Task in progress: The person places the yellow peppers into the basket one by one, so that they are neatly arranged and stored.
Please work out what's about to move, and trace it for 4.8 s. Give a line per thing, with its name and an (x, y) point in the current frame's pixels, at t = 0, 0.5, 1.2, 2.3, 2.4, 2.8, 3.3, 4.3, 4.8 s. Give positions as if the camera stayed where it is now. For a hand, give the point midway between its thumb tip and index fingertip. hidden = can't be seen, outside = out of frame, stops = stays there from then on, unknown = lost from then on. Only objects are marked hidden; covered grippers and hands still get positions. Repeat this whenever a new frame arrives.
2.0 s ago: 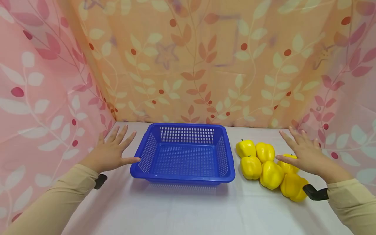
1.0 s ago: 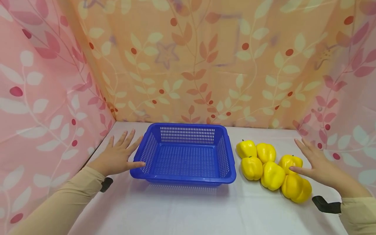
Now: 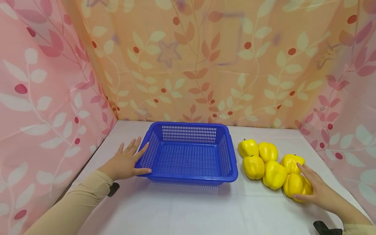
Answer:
yellow bell pepper: (297, 187) (297, 187) (297, 186) (298, 186) (299, 185) (302, 180) (293, 163) (253, 138) (237, 133)
right hand: (296, 179) (296, 184) (298, 186) (303, 189) (304, 188) (306, 183) (296, 165) (254, 138) (237, 134)

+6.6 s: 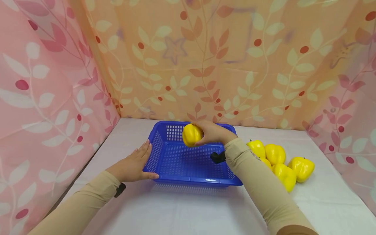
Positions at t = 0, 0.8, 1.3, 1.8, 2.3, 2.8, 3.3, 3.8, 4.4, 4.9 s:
yellow bell pepper: (193, 135) (179, 139) (177, 143) (178, 147) stops
right hand: (190, 136) (179, 139) (176, 143) (177, 147) (179, 147) (177, 144) (176, 146) (179, 142) (180, 136) (183, 130)

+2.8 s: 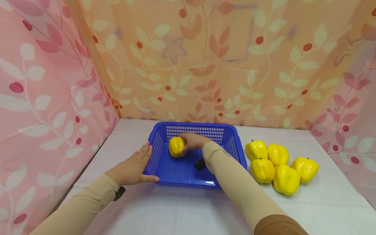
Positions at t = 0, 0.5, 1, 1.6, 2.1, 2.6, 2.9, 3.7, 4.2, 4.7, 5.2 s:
right hand: (178, 145) (177, 147) (179, 143) (180, 137) (183, 131) (192, 127) (201, 128) (232, 131) (246, 133) (262, 133) (279, 136)

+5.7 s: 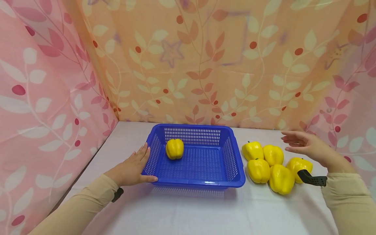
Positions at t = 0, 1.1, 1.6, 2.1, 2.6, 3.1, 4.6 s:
right hand: (285, 142) (303, 156) (304, 161) (304, 161) (302, 165) (300, 167) (305, 166)

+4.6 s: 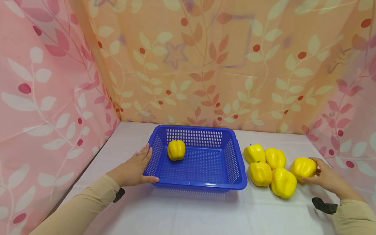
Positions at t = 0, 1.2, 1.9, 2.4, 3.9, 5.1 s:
yellow bell pepper: (304, 168) (291, 147) (270, 136) (252, 134) (214, 140) (195, 147)
right hand: (307, 169) (294, 148) (273, 135) (255, 134) (214, 140) (195, 147)

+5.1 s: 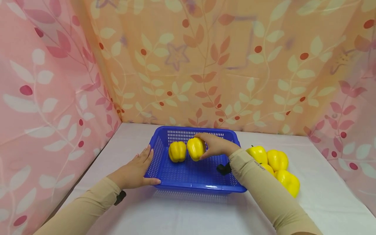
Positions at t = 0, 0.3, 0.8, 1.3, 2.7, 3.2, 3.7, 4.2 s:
right hand: (196, 148) (196, 150) (197, 153) (198, 154) (197, 148) (198, 143) (204, 141) (215, 141)

